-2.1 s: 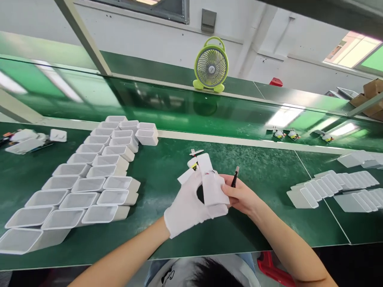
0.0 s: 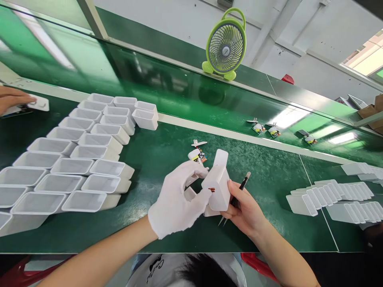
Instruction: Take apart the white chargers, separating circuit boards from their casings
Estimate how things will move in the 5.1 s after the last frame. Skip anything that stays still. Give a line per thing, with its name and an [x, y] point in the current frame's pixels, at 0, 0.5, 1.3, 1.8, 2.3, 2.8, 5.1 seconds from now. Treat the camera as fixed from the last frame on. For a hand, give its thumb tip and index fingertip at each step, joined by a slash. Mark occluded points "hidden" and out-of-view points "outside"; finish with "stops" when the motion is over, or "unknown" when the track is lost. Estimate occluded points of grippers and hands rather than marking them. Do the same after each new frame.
metal tweezers: [240, 191] [245, 191] [241, 192] [246, 224] [286, 189] [283, 228] hidden
white charger casing: [218, 190] [219, 191] [218, 191] [224, 194] [222, 192] [219, 188] [219, 178]
circuit board with white cover: [274, 132] [274, 132] [274, 132] [274, 132] [274, 132] [274, 132] [212, 121]
left hand: [207, 182]/[209, 180] [207, 186]/[210, 185] [205, 190]/[207, 189] [222, 185]/[222, 181] [220, 198]/[229, 184] [217, 186]/[223, 177] [210, 165]/[221, 176]
right hand: [228, 181]/[226, 197] [231, 184]/[226, 198] [230, 183]/[227, 197] [230, 197]/[228, 199] [278, 183]/[254, 172] [248, 201]/[258, 206] [209, 126]/[214, 124]

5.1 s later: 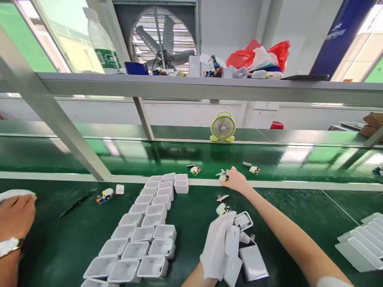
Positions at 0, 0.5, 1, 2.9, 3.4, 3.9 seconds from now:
metal tweezers: hidden hidden [300, 222] [295, 228] hidden hidden
white charger casing: [242, 222] [239, 221] [244, 228] [246, 234] [249, 181] [243, 170]
circuit board with white cover: [223, 176] [251, 199] [249, 211] stops
left hand: [232, 213]/[243, 220] [229, 211]/[234, 223] [236, 223]/[240, 221] [236, 224]/[242, 227] [216, 208]/[208, 196] [197, 191]/[188, 183]
right hand: [222, 180]/[226, 178] [245, 207]/[252, 207] [295, 226]/[289, 227] [279, 224]/[271, 217] [247, 184]/[252, 182] [242, 192]/[247, 190]

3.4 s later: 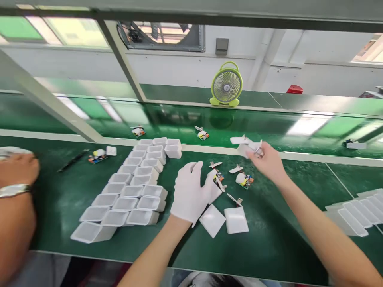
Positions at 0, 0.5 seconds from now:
white charger casing: [249, 150] [245, 138]
left hand: [208, 174]/[201, 163] [191, 156]/[182, 148]
right hand: [247, 154]/[252, 152] [239, 161]/[246, 160]

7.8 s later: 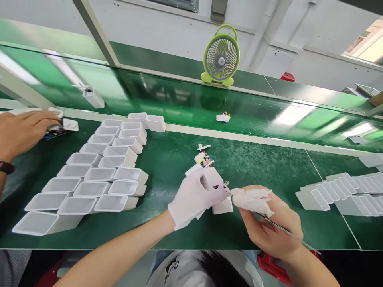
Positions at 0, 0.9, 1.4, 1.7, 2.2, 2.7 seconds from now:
metal tweezers: [278, 226] [293, 206] hidden hidden hidden hidden
white charger casing: [214, 182] [207, 179] [219, 167] [246, 121] [234, 114] [234, 114]
white charger casing: [156, 123] [156, 123] [156, 123] [156, 123] [179, 136] [182, 142]
circuit board with white cover: [223, 117] [223, 117] [223, 117] [223, 117] [183, 99] [205, 114]
left hand: [226, 190]/[217, 188] [227, 188]/[219, 178] [219, 171]/[202, 140] [186, 129]/[176, 118] [194, 144]/[192, 142] [189, 145]/[176, 134]
right hand: [242, 201]/[235, 205] [265, 192]/[251, 186] [216, 160]/[221, 158] [239, 123]/[243, 121] [181, 117]/[184, 112] [205, 101]/[210, 102]

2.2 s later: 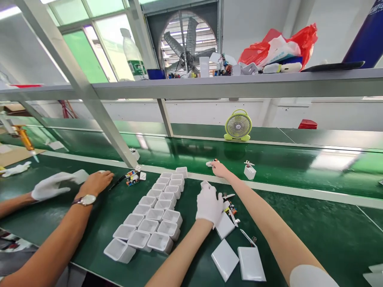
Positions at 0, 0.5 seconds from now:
circuit board with white cover: [211, 164] [223, 175]
left hand: [218, 193]/[216, 192] [213, 194]/[203, 184]
right hand: [207, 170]/[209, 166] [225, 159]/[228, 158]

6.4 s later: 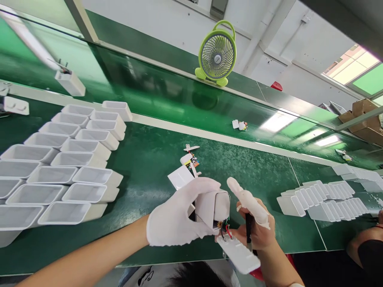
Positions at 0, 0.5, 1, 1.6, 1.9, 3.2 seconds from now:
metal tweezers: [248, 228] [254, 227] [264, 204] [259, 212] [253, 234] hidden
white charger casing: [209, 210] [213, 214] [201, 205] [194, 179] [194, 178] [200, 163]
left hand: [214, 229]/[220, 188] [217, 240]/[222, 181] [216, 203]/[207, 181] [214, 189]/[202, 182] [211, 186]/[200, 179] unknown
right hand: [225, 228]/[228, 200] [220, 234]/[231, 201] [249, 190]/[243, 175] [236, 201]/[237, 200] [222, 210]/[218, 215] [200, 168]/[198, 156]

